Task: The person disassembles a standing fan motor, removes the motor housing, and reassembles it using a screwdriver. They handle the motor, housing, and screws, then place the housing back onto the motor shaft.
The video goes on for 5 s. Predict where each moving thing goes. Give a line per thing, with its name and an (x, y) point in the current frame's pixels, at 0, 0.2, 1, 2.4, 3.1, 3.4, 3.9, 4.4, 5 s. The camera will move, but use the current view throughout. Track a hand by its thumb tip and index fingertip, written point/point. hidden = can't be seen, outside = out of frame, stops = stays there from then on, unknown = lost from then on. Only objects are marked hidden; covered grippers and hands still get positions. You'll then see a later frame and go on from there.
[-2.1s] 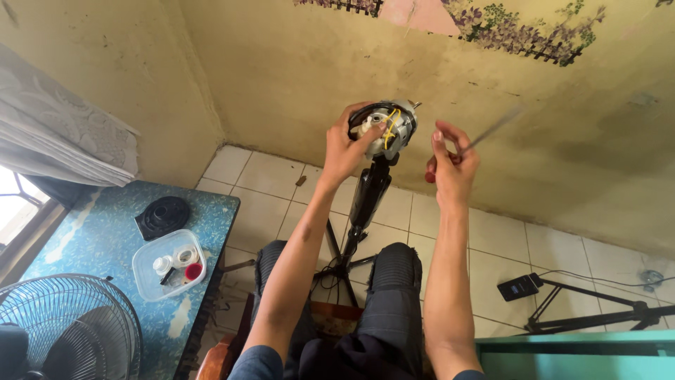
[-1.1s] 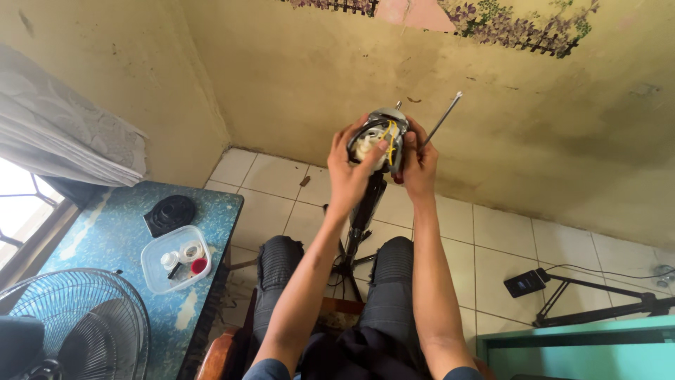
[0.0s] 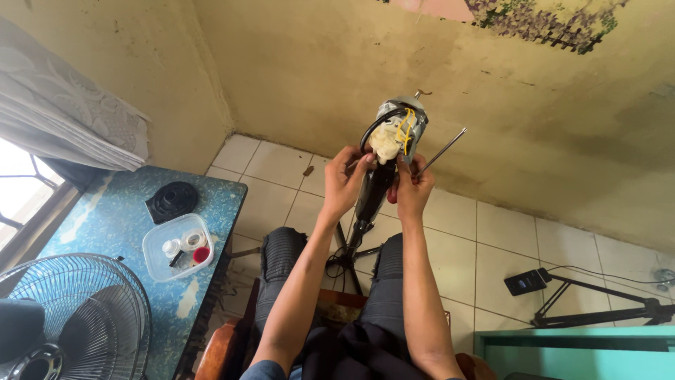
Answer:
red-handled screwdriver: (421, 171) (419, 173) (438, 170) (269, 203) (402, 194) (416, 177) (411, 175) (415, 173) (416, 183)
standing fan body with exposed motor: (382, 173) (381, 174) (378, 169) (364, 170) (364, 170) (375, 169) (383, 162) (395, 141) (403, 148)
left hand: (370, 157)/(370, 151) (365, 161)/(367, 150) (374, 137)/(373, 112) (263, 213)/(260, 196) (374, 185)/(355, 148) (394, 177)/(369, 149) (394, 160)/(378, 152) (399, 149)/(393, 141) (403, 162)/(402, 152)
right hand: (401, 157)/(398, 158) (401, 157)/(398, 157) (408, 152)/(417, 140) (252, 204)/(256, 214) (395, 181)/(413, 169) (394, 178)/(393, 163) (386, 176)/(385, 162) (392, 169)/(394, 150) (397, 177)/(403, 159)

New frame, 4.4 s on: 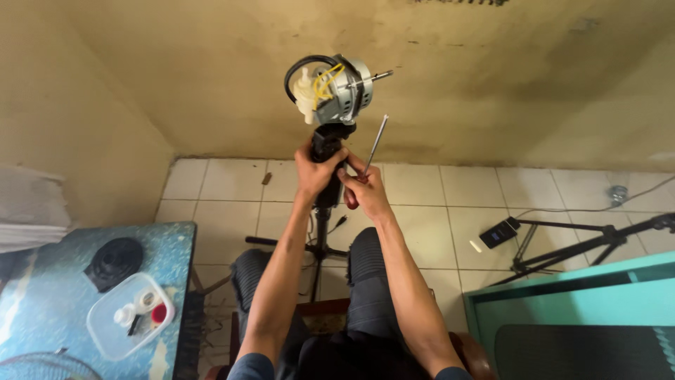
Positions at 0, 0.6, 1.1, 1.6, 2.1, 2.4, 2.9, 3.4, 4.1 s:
red-handled screwdriver: (366, 171) (373, 176) (370, 178) (362, 165) (364, 162) (376, 161) (373, 169) (365, 181) (359, 181)
standing fan body with exposed motor: (327, 153) (339, 157) (325, 182) (327, 162) (326, 154) (332, 154) (339, 163) (327, 181) (327, 169)
left hand: (343, 150)/(335, 143) (351, 162)/(348, 151) (342, 179)/(311, 167) (344, 165)/(313, 153) (341, 159)/(322, 141) (345, 167)/(333, 144) (338, 179)/(338, 155) (337, 187)/(322, 159) (346, 171)/(328, 148)
right hand: (341, 173)/(339, 152) (349, 179)/(351, 158) (346, 187)/(344, 164) (343, 180)/(337, 153) (338, 172)/(340, 141) (344, 181)/(349, 149) (335, 186)/(345, 165) (334, 190)/(343, 168) (338, 178)/(346, 165)

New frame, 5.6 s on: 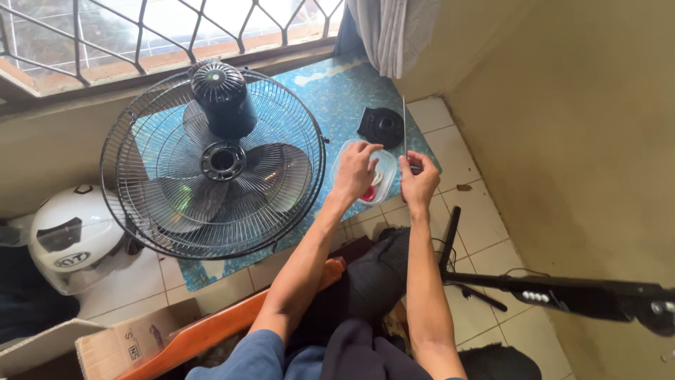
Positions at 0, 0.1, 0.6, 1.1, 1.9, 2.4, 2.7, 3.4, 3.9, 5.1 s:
red-handled screwdriver: (406, 154) (405, 149) (393, 146) (381, 151) stops
left hand: (378, 162)/(382, 148) (373, 162)/(381, 150) (353, 157)/(365, 141) (357, 157)/(368, 141) (377, 153)/(373, 121) (355, 160)/(367, 144) (354, 158)/(364, 144) (366, 147)/(367, 132) (371, 165)/(373, 159) (380, 133)/(390, 112)
right hand: (402, 158)/(409, 154) (401, 153)/(407, 150) (392, 152)/(395, 149) (399, 146)/(399, 141) (371, 172)/(375, 150) (368, 176)/(373, 160) (361, 179)/(367, 170) (376, 161)/(378, 163) (382, 161)/(381, 158) (392, 143)/(409, 127)

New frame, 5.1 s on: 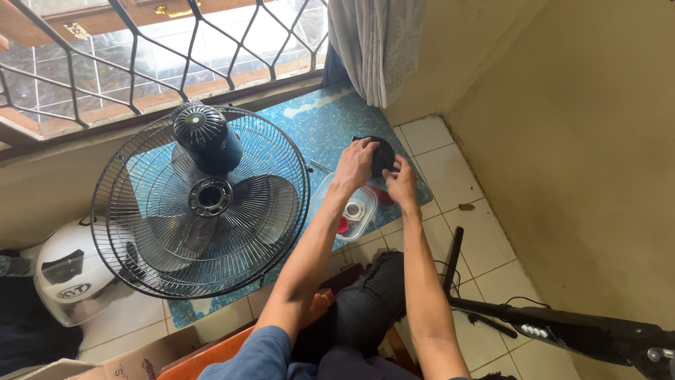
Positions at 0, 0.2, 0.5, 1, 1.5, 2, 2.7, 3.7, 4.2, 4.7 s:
round black motor housing plate: (376, 156) (376, 153) (381, 145) (437, 158) (521, 225) (614, 337) outside outside outside outside
left hand: (370, 162)/(378, 141) (369, 167)/(382, 144) (378, 149)/(387, 137) (433, 165)/(430, 149) (494, 205)/(498, 184) (583, 295)/(597, 282) (648, 328)/(657, 313) outside outside outside
right hand: (384, 169)/(400, 152) (386, 169)/(403, 150) (388, 167)/(400, 149) (445, 175)/(447, 163) (538, 247)/(542, 230) (614, 376)/(626, 360) outside outside outside outside

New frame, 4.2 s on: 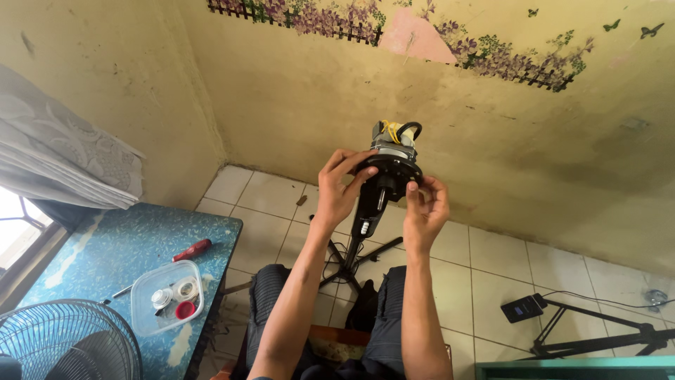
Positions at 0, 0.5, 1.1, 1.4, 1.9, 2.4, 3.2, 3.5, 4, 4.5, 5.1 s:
standing fan body with exposed motor: (370, 208) (370, 208) (370, 208) (372, 207) (370, 202) (371, 202) (392, 200) stops
round black motor housing plate: (388, 176) (385, 168) (388, 163) (392, 154) (387, 149) (387, 149) (398, 154) (398, 154) hidden hidden hidden
left hand: (374, 171)/(372, 151) (374, 159)/(375, 134) (378, 151)/(374, 132) (380, 139)/(373, 125) (375, 135)/(368, 119) (374, 137)/(369, 120) (264, 191)/(261, 175) (200, 237)/(203, 256) (175, 296)/(173, 279) (187, 293)/(185, 278) (179, 290)/(176, 272)
right hand: (411, 185)/(421, 178) (410, 174)/(413, 150) (414, 165)/(405, 162) (418, 151)/(407, 157) (413, 149)/(404, 150) (411, 150)/(404, 149) (309, 209)/(312, 204) (218, 243)/(219, 236) (191, 281)/(180, 275) (213, 283)/(201, 275) (204, 271)/(205, 259)

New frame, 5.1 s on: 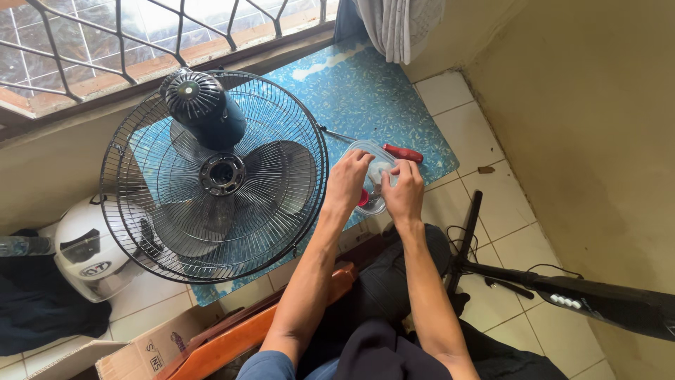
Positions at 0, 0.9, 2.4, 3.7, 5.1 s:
left hand: (361, 172)/(372, 157) (359, 182)/(359, 178) (357, 170)/(357, 171) (361, 167)/(372, 150) (558, 254)/(582, 254)
right hand: (384, 174)/(394, 166) (380, 170)/(386, 163) (369, 168)/(371, 164) (374, 195)/(380, 181) (571, 265)/(572, 259)

